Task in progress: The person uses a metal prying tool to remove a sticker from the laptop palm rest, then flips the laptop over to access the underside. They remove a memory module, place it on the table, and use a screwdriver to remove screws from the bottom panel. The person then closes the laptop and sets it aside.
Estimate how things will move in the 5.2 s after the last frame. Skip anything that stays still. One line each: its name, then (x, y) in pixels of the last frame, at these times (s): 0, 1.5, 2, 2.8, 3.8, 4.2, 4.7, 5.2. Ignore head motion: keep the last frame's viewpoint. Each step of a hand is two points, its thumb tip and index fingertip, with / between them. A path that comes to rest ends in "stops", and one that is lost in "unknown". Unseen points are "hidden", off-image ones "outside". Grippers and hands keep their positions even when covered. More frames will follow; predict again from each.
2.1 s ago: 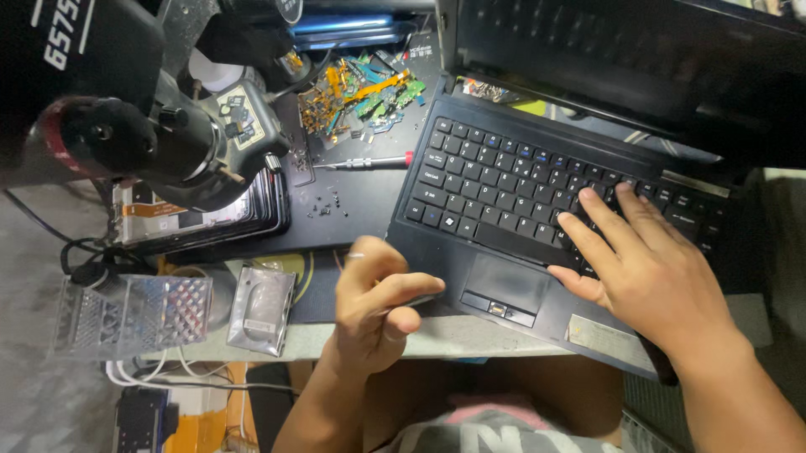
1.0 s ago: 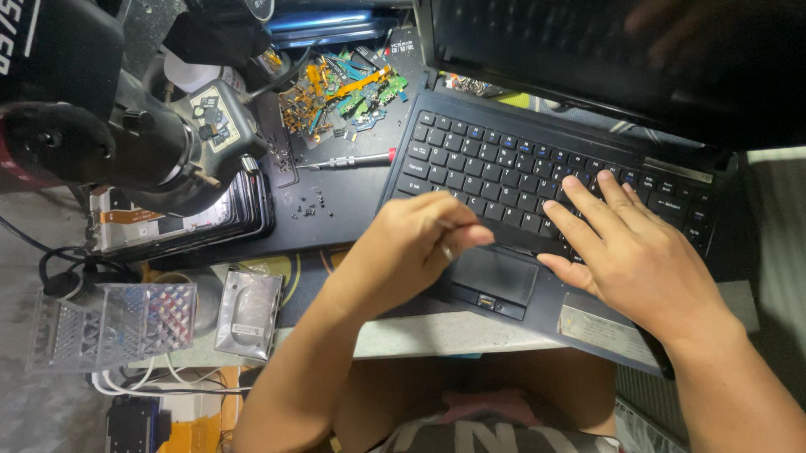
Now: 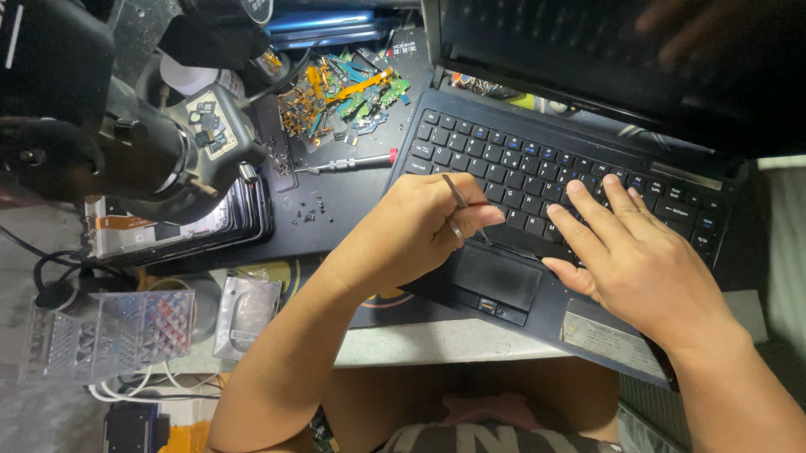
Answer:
metal prying tool: (466, 209) (432, 261) (449, 280) (467, 259) (399, 204) (429, 208) (449, 194) (431, 277)
left hand: (496, 219)/(477, 220) (464, 263)/(479, 237) (491, 270)/(486, 233) (484, 252)/(500, 208) (428, 208)/(411, 203) (440, 215)/(433, 206) (453, 204)/(453, 189) (447, 281)/(419, 288)
right hand: (547, 263)/(562, 205) (529, 250)/(563, 194) (546, 259)/(582, 170) (541, 232)/(577, 157) (494, 228)/(539, 149) (490, 227)/(538, 148) (485, 225)/(529, 154) (487, 228)/(530, 155)

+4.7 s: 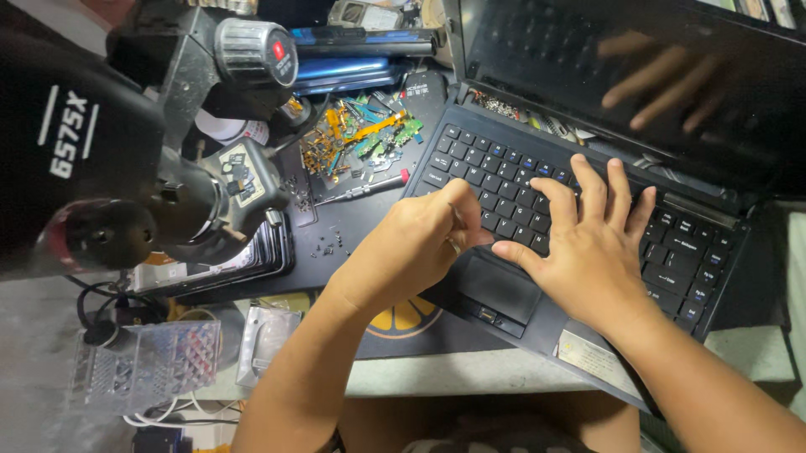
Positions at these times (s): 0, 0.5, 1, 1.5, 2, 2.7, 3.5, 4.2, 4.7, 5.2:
metal prying tool: (461, 226) (444, 306) (458, 300) (458, 306) (434, 305) (443, 231) (477, 249) (455, 307) (449, 304) (424, 288)
left hand: (465, 235)/(465, 222) (461, 310)/(433, 317) (479, 315)/(450, 314) (491, 298)/(462, 302) (467, 297)/(449, 286) (437, 244)/(443, 233) (465, 256)/(472, 242) (473, 300)/(463, 279) (460, 304)/(459, 287) (447, 278)/(447, 270)
right hand: (498, 253)/(540, 183) (500, 256)/(541, 185) (501, 266)/(547, 183) (505, 267)/(546, 179) (506, 254)/(522, 207) (501, 264)/(517, 215) (503, 266)/(518, 216) (503, 262)/(521, 210) stops

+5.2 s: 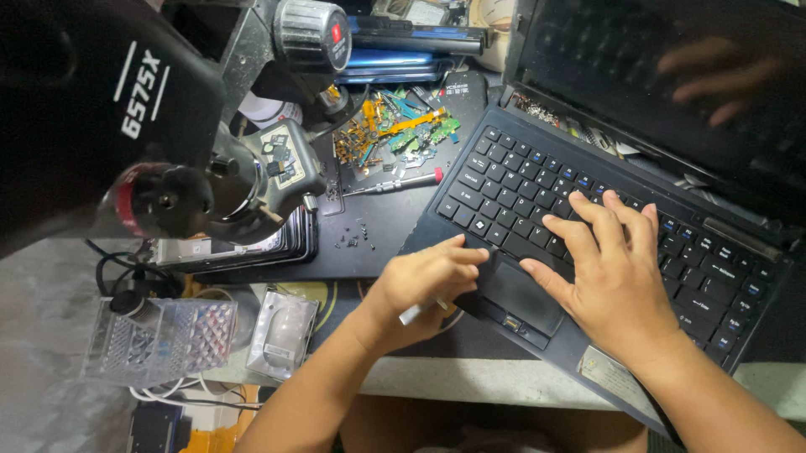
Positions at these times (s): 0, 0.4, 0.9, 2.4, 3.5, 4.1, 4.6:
metal prying tool: (443, 289) (433, 242) (435, 229) (409, 263) (390, 333) (450, 383) (482, 387)
left hand: (468, 282)/(469, 274) (461, 248)/(464, 241) (452, 236)/(427, 200) (410, 276)/(408, 263) (418, 320)/(403, 316) (476, 367)/(475, 368) (501, 371)/(503, 375)
right hand: (529, 271)/(551, 219) (528, 271)/(551, 219) (528, 273)/(551, 221) (532, 281)/(520, 243) (573, 367)/(579, 326) (584, 372)/(592, 349) (590, 363)/(609, 338)

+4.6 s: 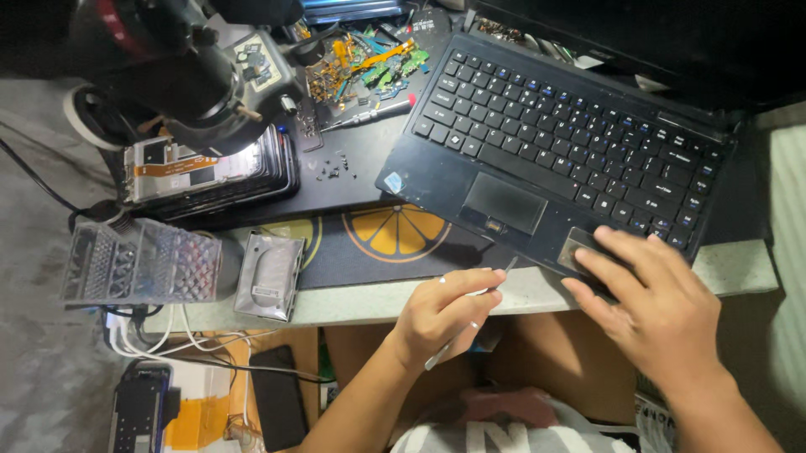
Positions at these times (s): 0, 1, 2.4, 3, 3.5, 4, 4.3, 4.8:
metal prying tool: (471, 315) (481, 308) (456, 293) (443, 291) (447, 286) (436, 275) (419, 263) (515, 299)
left hand: (488, 299)/(490, 299) (505, 278)/(501, 280) (470, 284)/(479, 268) (459, 268)/(462, 258) (469, 261)/(468, 253) (461, 243)/(461, 240) (459, 233)/(450, 231) (525, 290)/(551, 268)
right hand: (571, 280)/(585, 251) (566, 278)/(577, 255) (595, 278)/(602, 253) (618, 276)/(628, 257) (629, 268)/(637, 249) (619, 271)/(625, 243) (616, 264)/(624, 238) (603, 264)/(617, 236)

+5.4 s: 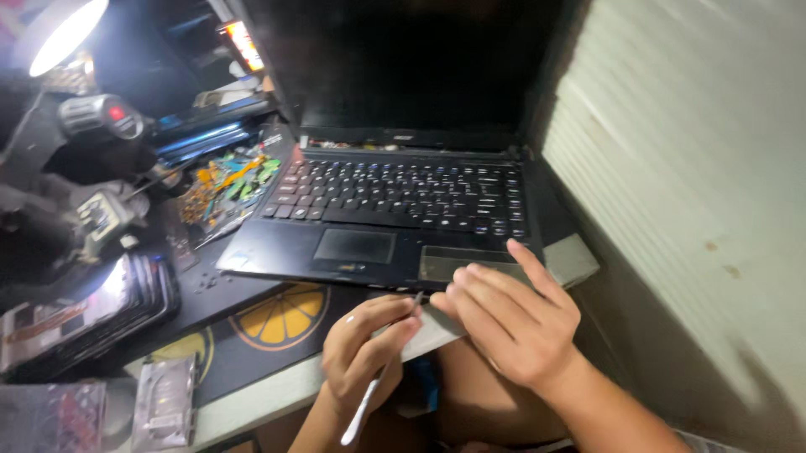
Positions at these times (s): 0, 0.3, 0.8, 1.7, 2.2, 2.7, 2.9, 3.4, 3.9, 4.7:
metal prying tool: (382, 371) (367, 373) (365, 378) (438, 371) (483, 367) (473, 366) (470, 367) (396, 376) (328, 385) (290, 392)
black Acer laptop: (403, 171) (403, 171) (405, 171) (404, 170) (408, 171) (406, 171) (405, 168) (392, 178) (379, 179) (372, 178)
left hand: (399, 323)/(410, 318) (397, 322)/(395, 315) (401, 322)/(392, 322) (507, 343)/(503, 332) (495, 337)/(494, 312) (488, 330)/(485, 313) (484, 330)/(483, 318) (449, 360)/(441, 362) (356, 388)/(324, 386) (306, 396)/(270, 391)
right hand: (451, 302)/(466, 295) (557, 292)/(589, 261) (505, 307)/(535, 282) (504, 334)/(525, 308) (495, 322)/(521, 296) (468, 318)/(516, 266) (543, 273)/(516, 237) (511, 230)/(497, 183) (480, 238)/(482, 173) (476, 222)/(483, 171)

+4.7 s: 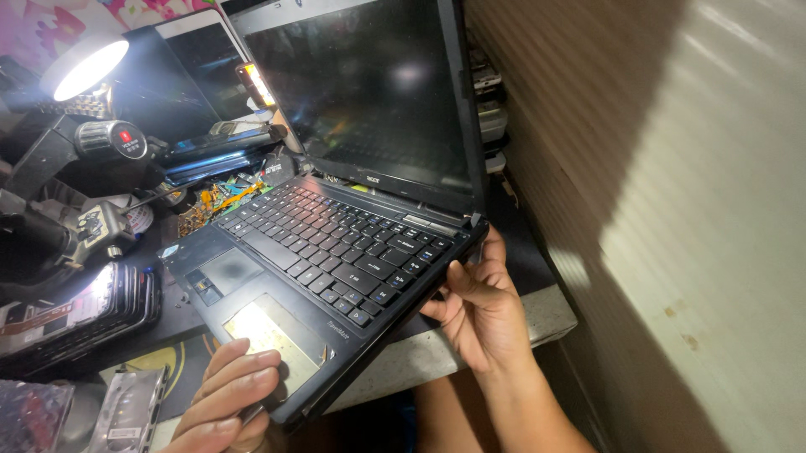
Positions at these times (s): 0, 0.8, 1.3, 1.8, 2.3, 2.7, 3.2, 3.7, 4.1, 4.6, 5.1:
metal prying tool: (246, 418) (218, 431) (200, 444) (206, 442) (206, 441) outside (190, 447) (191, 449) outside (417, 433) (438, 404)
left hand: (263, 424)/(223, 415) (264, 398)/(232, 395) (252, 396)/(220, 397) (271, 404)/(247, 395) (269, 408)/(229, 396) (263, 401)/(222, 399) (288, 355)/(271, 363) (278, 368)/(254, 366) (293, 392)/(281, 396) (404, 436)/(396, 441) (442, 377)/(435, 350)
right hand: (454, 263)/(467, 214) (487, 232)/(466, 224) (471, 223)/(459, 228) (480, 221)/(454, 218) (505, 215)/(442, 221) (483, 220)/(448, 219) (506, 200)/(464, 202) (495, 221)/(466, 207) (494, 226)/(462, 224) (489, 238)/(460, 228) (470, 249)/(456, 237)

